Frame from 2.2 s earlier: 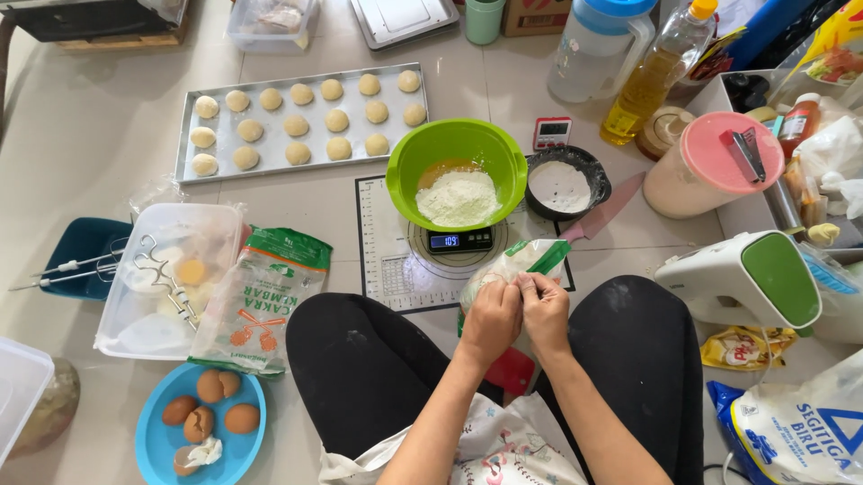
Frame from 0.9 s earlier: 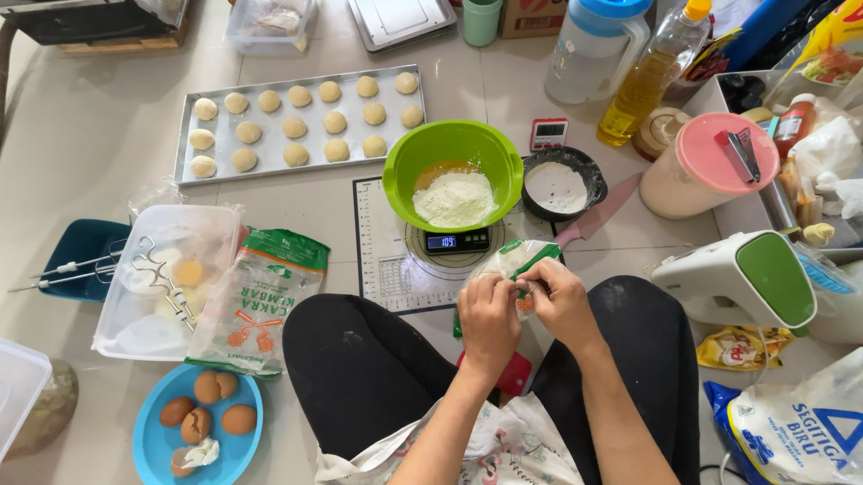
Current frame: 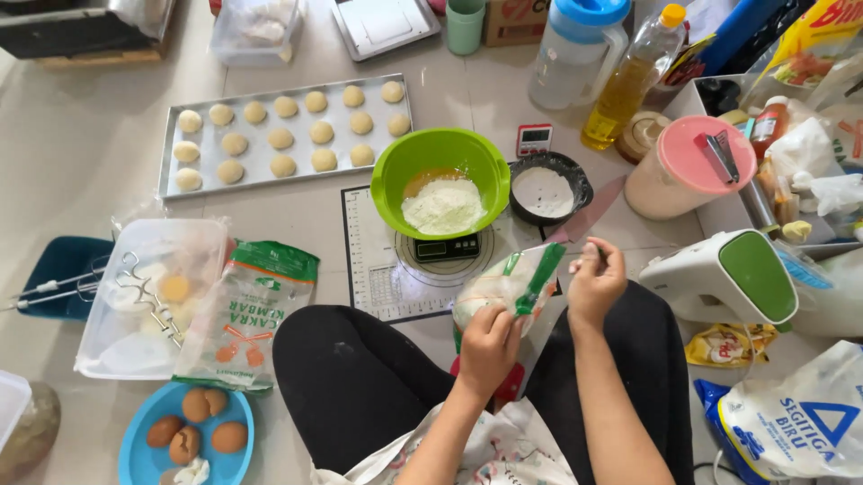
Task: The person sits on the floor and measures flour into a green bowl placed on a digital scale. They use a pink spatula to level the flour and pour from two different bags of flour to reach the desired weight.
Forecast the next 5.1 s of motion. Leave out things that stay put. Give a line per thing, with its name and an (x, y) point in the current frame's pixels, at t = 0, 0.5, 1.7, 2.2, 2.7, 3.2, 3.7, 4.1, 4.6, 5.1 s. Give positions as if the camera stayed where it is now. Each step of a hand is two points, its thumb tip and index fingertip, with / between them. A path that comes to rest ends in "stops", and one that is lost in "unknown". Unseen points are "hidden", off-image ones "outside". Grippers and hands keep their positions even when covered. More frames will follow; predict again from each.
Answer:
full green and white Cakra Kembar flour bag: (507, 288) (498, 290) (451, 293) (468, 241) (464, 242) (462, 250) (466, 254) (459, 259) (458, 265) (467, 270)
left hand: (522, 318)/(514, 324) (468, 312)/(465, 313) (412, 260)/(437, 255) (454, 252)/(468, 253) (456, 248)/(461, 247) (450, 245)/(455, 240) (452, 249)/(459, 242) (437, 229)/(455, 239) (446, 231)/(454, 238) (451, 241)/(460, 245)
right hand: (593, 245)/(590, 241) (551, 261)/(555, 248) (471, 280)/(472, 283) (466, 157)/(465, 173) (446, 221)/(470, 207) (463, 227)/(471, 220) (474, 230)/(475, 220) (464, 237)/(470, 219) (439, 240)/(460, 231) (457, 232)/(469, 226)

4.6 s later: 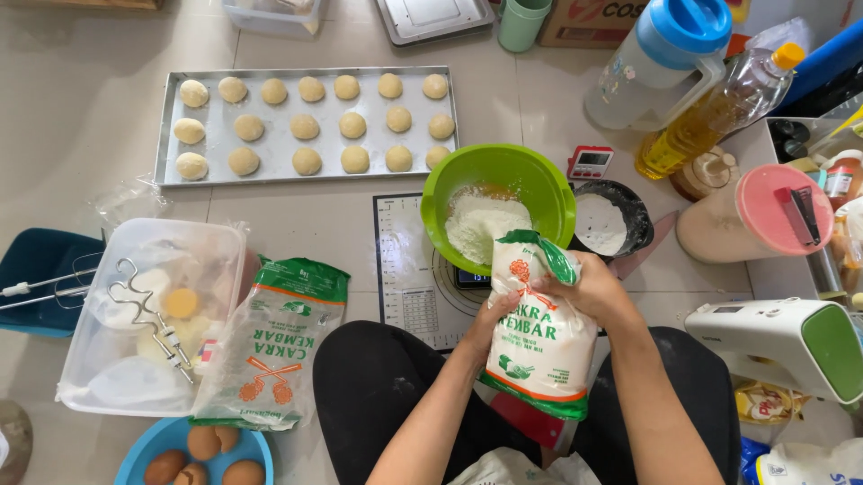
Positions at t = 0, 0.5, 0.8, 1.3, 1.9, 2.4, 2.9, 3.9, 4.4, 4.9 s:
left hand: (529, 286)/(534, 293) (522, 289)/(528, 292) (530, 294)/(535, 297) (526, 292)/(531, 283) (518, 288)/(525, 281) (490, 274)/(530, 279) (507, 290)/(531, 284) (512, 293)/(539, 291) (529, 297)/(534, 292) (516, 288)/(527, 287)
right hand: (518, 295)/(539, 283) (531, 281)/(544, 274) (539, 271)/(542, 271) (517, 289)/(536, 280) (523, 273)/(527, 264) (550, 231)/(539, 248) (496, 277)/(517, 265) (526, 258)/(534, 279) (499, 261)/(521, 261) (513, 263)/(520, 261)

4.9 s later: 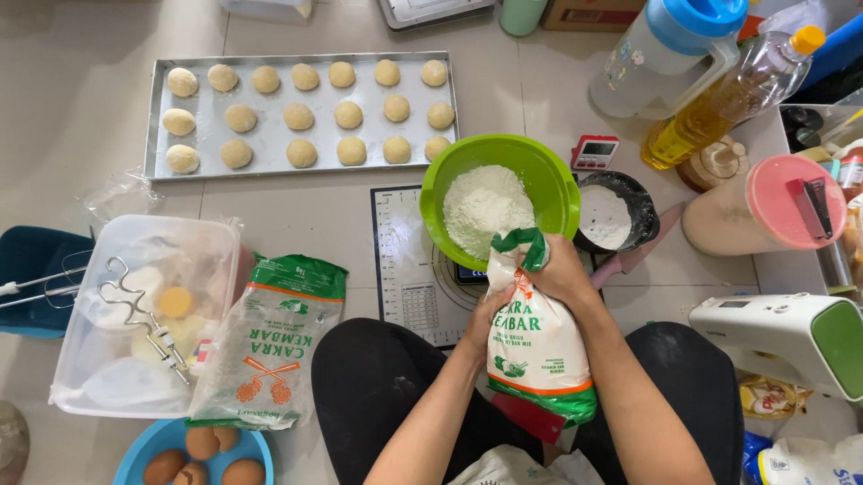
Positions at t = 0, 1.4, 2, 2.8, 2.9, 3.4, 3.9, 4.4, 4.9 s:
full green and white Cakra Kembar flour bag: (535, 330) (532, 326) (540, 319) (540, 313) (539, 313) (538, 317) (545, 326) stops
left hand: (517, 286)/(528, 285) (511, 278)/(519, 285) (518, 288)/(533, 287) (528, 282)/(531, 293) (520, 280)/(528, 289) (520, 280)/(528, 283) (538, 287)/(542, 293) (535, 285)/(536, 296) (528, 285)/(531, 294)
right hand: (514, 260)/(521, 257) (499, 267)/(506, 250) (526, 229)/(531, 256) (489, 262)/(513, 237) (495, 267)/(511, 249) (508, 256)/(514, 246) (524, 247)/(536, 258) (517, 247)/(532, 258) (513, 259)/(520, 250)

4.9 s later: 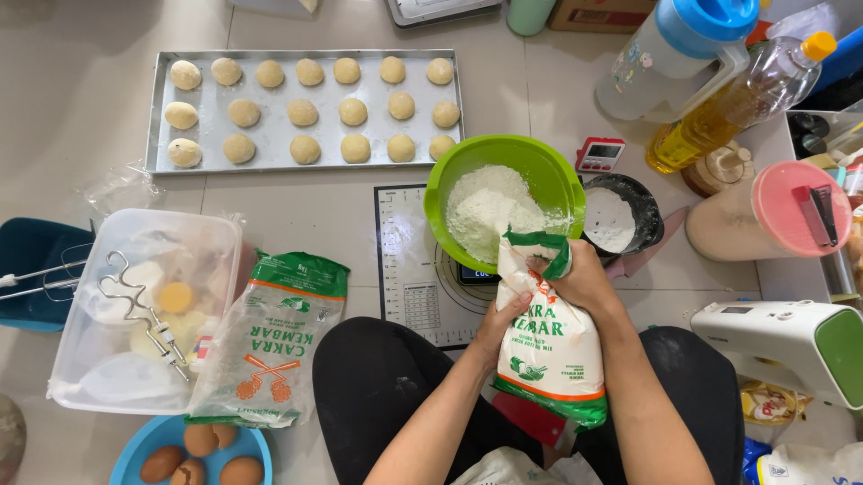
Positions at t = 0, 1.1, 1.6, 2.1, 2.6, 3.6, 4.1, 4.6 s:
full green and white Cakra Kembar flour bag: (547, 330) (564, 326) (561, 334) (593, 347) (592, 342) (596, 334) (752, 274) (780, 282)
left hand: (537, 287)/(539, 297) (557, 326)/(547, 301) (563, 304)/(556, 274) (620, 338)/(614, 348) (600, 352)/(587, 320) (585, 314)/(596, 322) (755, 245)/(766, 262) (708, 285)/(694, 261)
right hand: (521, 261)/(529, 252) (606, 298)/(588, 329) (621, 328)/(616, 313) (668, 325)/(650, 329) (646, 342)/(650, 319) (606, 358)/(605, 346) (646, 338)/(633, 336) (715, 307)/(698, 293)

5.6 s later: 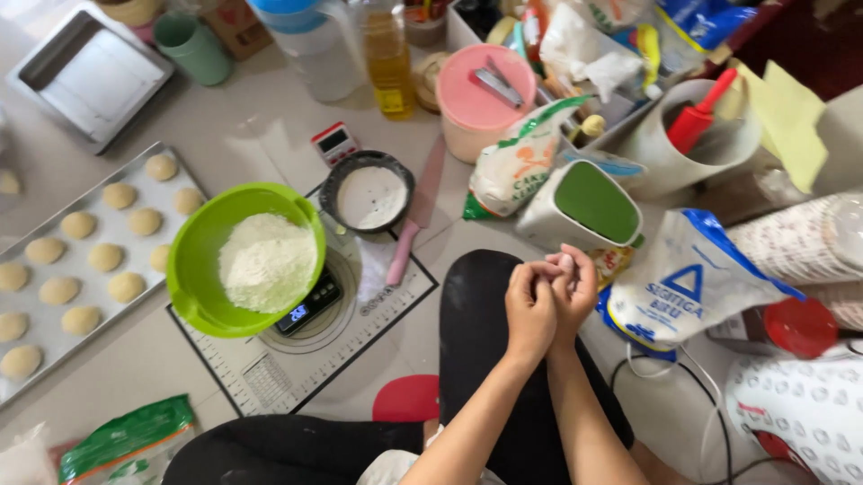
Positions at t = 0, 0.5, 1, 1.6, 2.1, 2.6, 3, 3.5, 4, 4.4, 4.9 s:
blue and white Segitiga Biru flour bag: (677, 287) (677, 287) (660, 291) (647, 307) (598, 281) (419, 284) (400, 269) (397, 266) (409, 253) (397, 259) (409, 273)
left hand: (540, 279)/(558, 274) (641, 296)/(646, 285) (690, 275)/(655, 251) (666, 288)/(659, 296) (580, 301)/(565, 272) (368, 363)/(369, 327) (310, 333)/(346, 315) (294, 318)/(337, 317) (297, 311)/(334, 306) (308, 343)/(321, 316) (300, 339)/(309, 313)
right hand: (565, 266)/(558, 256) (670, 287)/(675, 280) (735, 304)/(764, 308) (724, 315)/(730, 311) (689, 297)/(676, 297) (339, 281)/(337, 279) (230, 330)/(266, 277) (174, 340)/(250, 293) (253, 305)/(299, 274) (200, 327)/(259, 280) (248, 332)/(270, 296)

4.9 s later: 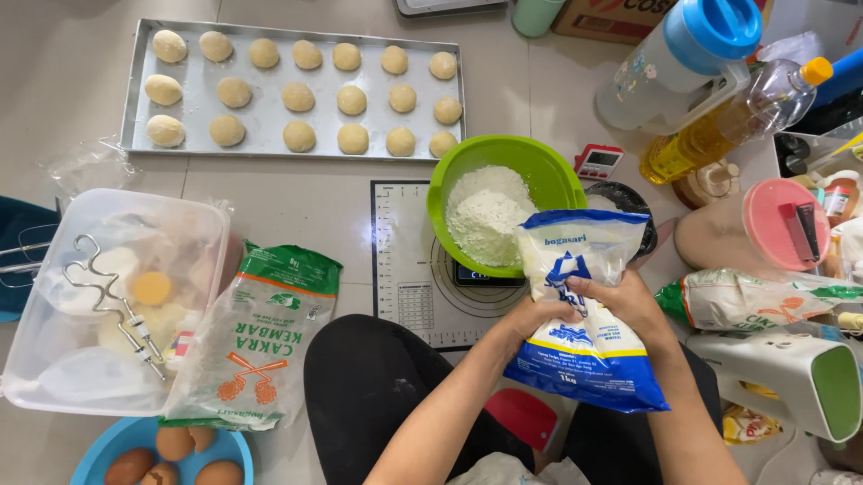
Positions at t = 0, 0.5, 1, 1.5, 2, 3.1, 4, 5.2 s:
blue and white Segitiga Biru flour bag: (585, 310) (580, 304) (583, 310) (576, 308) (580, 310) (571, 310) (572, 314) (565, 317)
left hand: (586, 325)/(585, 303) (573, 314)/(578, 304) (577, 276)/(586, 269) (571, 274)/(574, 276) (559, 262)/(582, 275) (550, 278)/(557, 258) (555, 299)/(564, 263) (552, 296)/(543, 254)
right hand: (554, 288)/(569, 266) (557, 281)/(573, 249) (569, 257)/(581, 241) (549, 263)/(564, 245) (568, 239)/(579, 240) (552, 249)/(561, 238) (522, 267)/(552, 244) (555, 267)/(558, 254)

